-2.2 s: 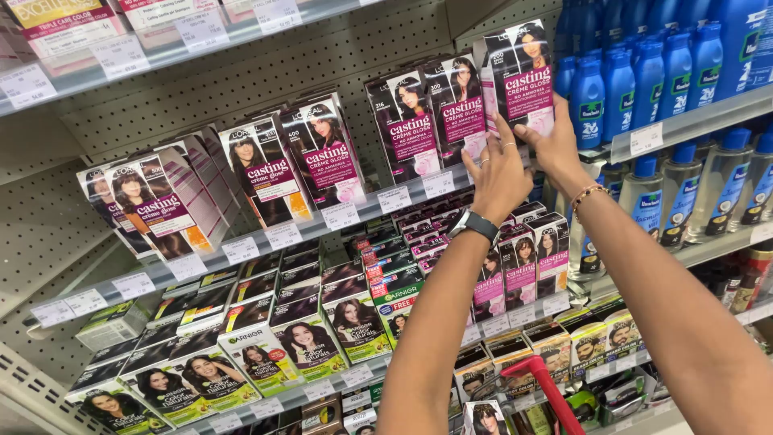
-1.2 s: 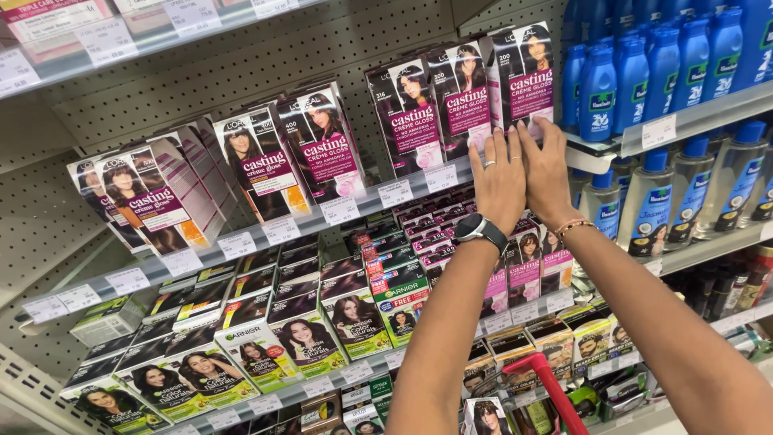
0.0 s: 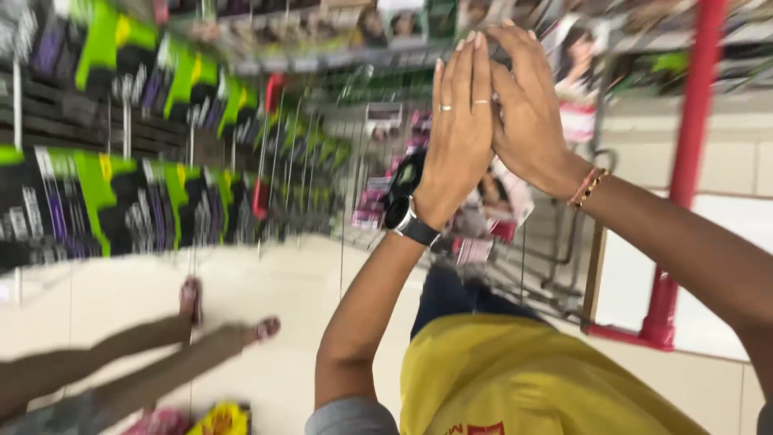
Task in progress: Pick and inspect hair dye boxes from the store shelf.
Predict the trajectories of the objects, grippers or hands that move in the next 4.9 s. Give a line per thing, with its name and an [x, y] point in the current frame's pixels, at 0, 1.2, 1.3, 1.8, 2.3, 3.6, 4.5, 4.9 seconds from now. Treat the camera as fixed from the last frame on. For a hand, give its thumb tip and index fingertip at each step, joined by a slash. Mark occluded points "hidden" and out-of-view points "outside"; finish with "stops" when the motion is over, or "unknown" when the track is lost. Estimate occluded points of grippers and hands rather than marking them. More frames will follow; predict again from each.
pink and black Casting Creme Gloss hair dye box: hidden [348, 137] [348, 137] [348, 137] [348, 137] [355, 142] [352, 132] [349, 121]
black floral cloth: hidden [405, 178] [403, 173] [427, 165] [406, 176] [389, 153] [422, 157] [408, 201]
left hand: [483, 106]/[480, 42] [397, 160]/[409, 161] [387, 158]/[390, 150] [408, 185]/[399, 156] [389, 198]/[389, 197] [364, 174]/[362, 170] [382, 154]/[372, 119] [373, 135]/[354, 104]
right hand: [481, 96]/[478, 52] [384, 178]/[396, 152] [393, 169]/[402, 154] [426, 159]/[446, 121] [403, 203]/[412, 164] [374, 164]/[394, 115] [406, 148]/[416, 126] [414, 161]/[415, 154]

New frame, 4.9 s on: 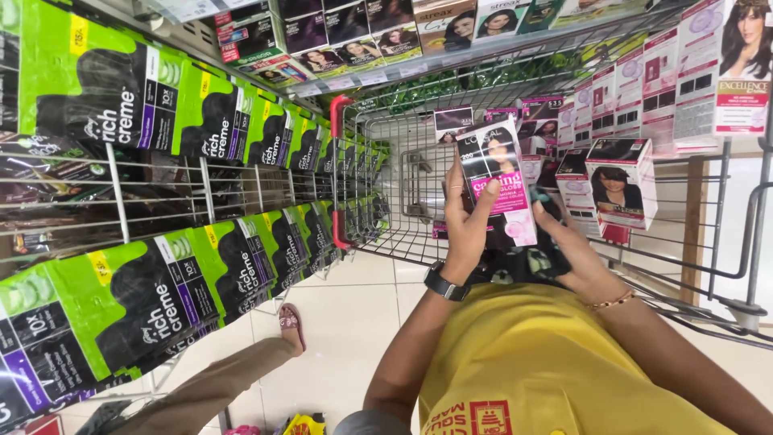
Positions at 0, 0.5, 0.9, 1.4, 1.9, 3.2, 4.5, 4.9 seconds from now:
pink and black Casting Creme Gloss hair dye box: [498, 185] [504, 190] [498, 178] [510, 174] [537, 181] [488, 164] [514, 140] [568, 145]
black floral cloth: [529, 248] [510, 271] stops
left hand: [495, 185]/[466, 154] [467, 185]/[470, 158] [457, 191]/[487, 176] [463, 187]/[497, 169] [473, 184]/[505, 155] [430, 180]/[452, 120] [516, 223]/[452, 145] [531, 227]/[477, 125]
right hand: [539, 206]/[526, 194] [521, 241]/[519, 201] [498, 256]/[551, 175] [505, 256]/[562, 177] [522, 263]/[588, 174] [514, 189]/[522, 120] [530, 168]/[551, 109] [556, 204]/[593, 117]

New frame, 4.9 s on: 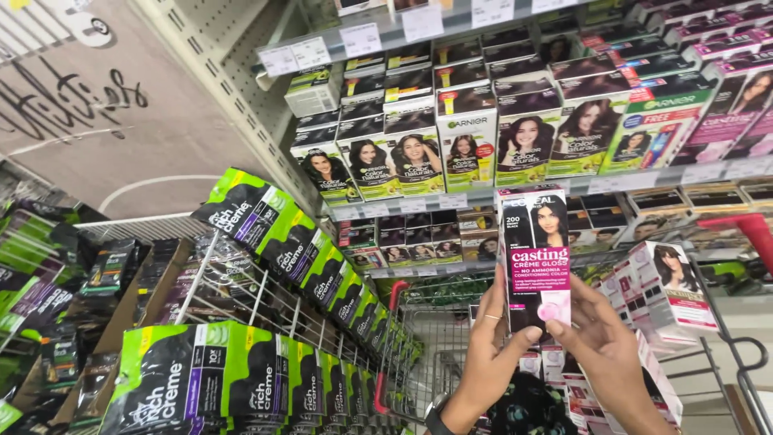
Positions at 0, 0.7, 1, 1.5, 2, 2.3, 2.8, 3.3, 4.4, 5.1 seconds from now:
pink and black Casting Creme Gloss hair dye box: [536, 262] [563, 271] [590, 283] [599, 283] [584, 284] [581, 287] [551, 297] [537, 301] [520, 304] [598, 312]
left hand: [536, 327]/[499, 269] [564, 337]/[522, 275] [589, 344]/[547, 278] [579, 326]/[554, 279] [566, 326]/[540, 281] [565, 330]/[538, 283] [540, 343]/[512, 290] [513, 341]/[503, 295] unknown
right hand: [554, 325]/[565, 276] [578, 334]/[592, 285] [603, 347]/[625, 299] [609, 342]/[628, 303] [593, 342]/[612, 301] [591, 342]/[607, 302] [585, 357]/[583, 312] [574, 317]/[553, 307] [512, 341]/[509, 316] unknown

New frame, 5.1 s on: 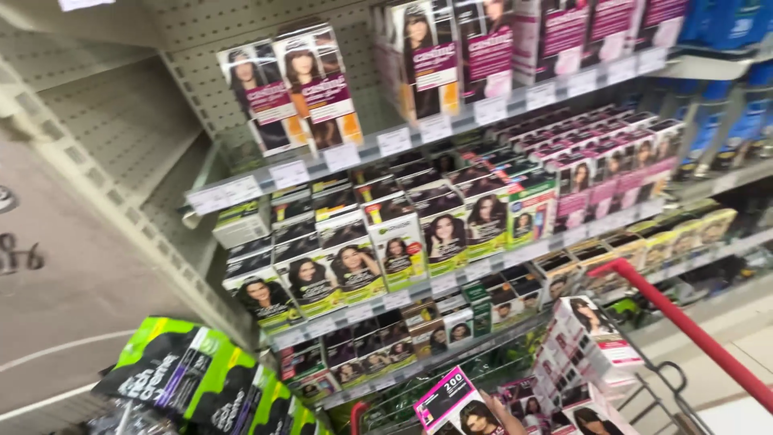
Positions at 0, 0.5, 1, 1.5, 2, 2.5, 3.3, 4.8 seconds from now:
pink and black Casting Creme Gloss hair dye box: [536, 385] [606, 363] [697, 325] [688, 322] [666, 302] [705, 269] [732, 230] [652, 31]

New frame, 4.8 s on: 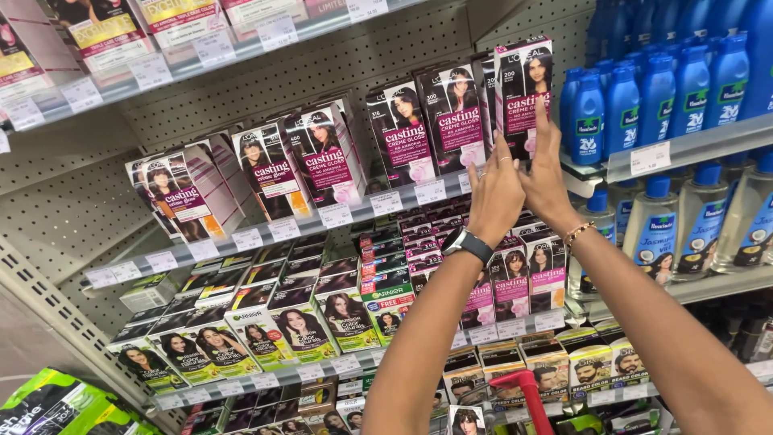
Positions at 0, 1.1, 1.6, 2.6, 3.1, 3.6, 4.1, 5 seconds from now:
left hand: [517, 164]/[495, 132] [507, 182]/[504, 141] [506, 183]/[502, 143] outside outside outside outside outside
right hand: [512, 161]/[545, 99] [513, 164]/[526, 118] [513, 171]/[523, 129] outside outside outside outside outside

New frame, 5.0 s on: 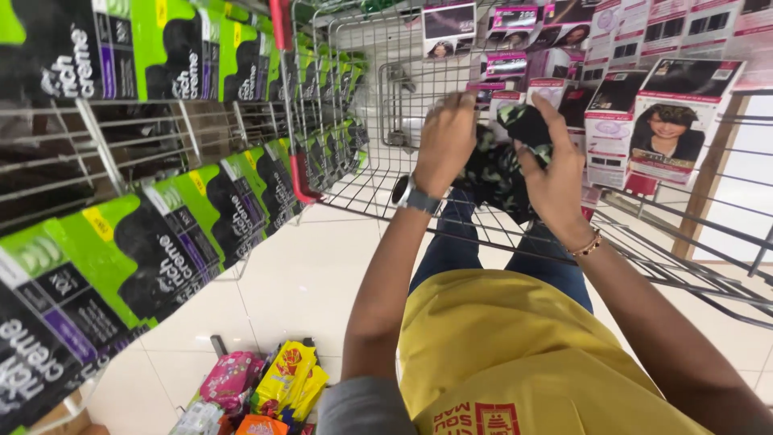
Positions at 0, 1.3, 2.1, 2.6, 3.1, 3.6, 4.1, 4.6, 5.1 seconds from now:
pink and black Casting Creme Gloss hair dye box: hidden [493, 120] [642, 129] hidden hidden hidden hidden hidden hidden
black floral cloth: [505, 160] [503, 161] [554, 218] hidden hidden hidden hidden hidden hidden
left hand: [471, 116]/[473, 95] [504, 182]/[498, 141] [679, 79]/outside unknown
right hand: [515, 149]/[530, 101] [513, 159]/[513, 123] [662, 217]/[696, 105] outside unknown

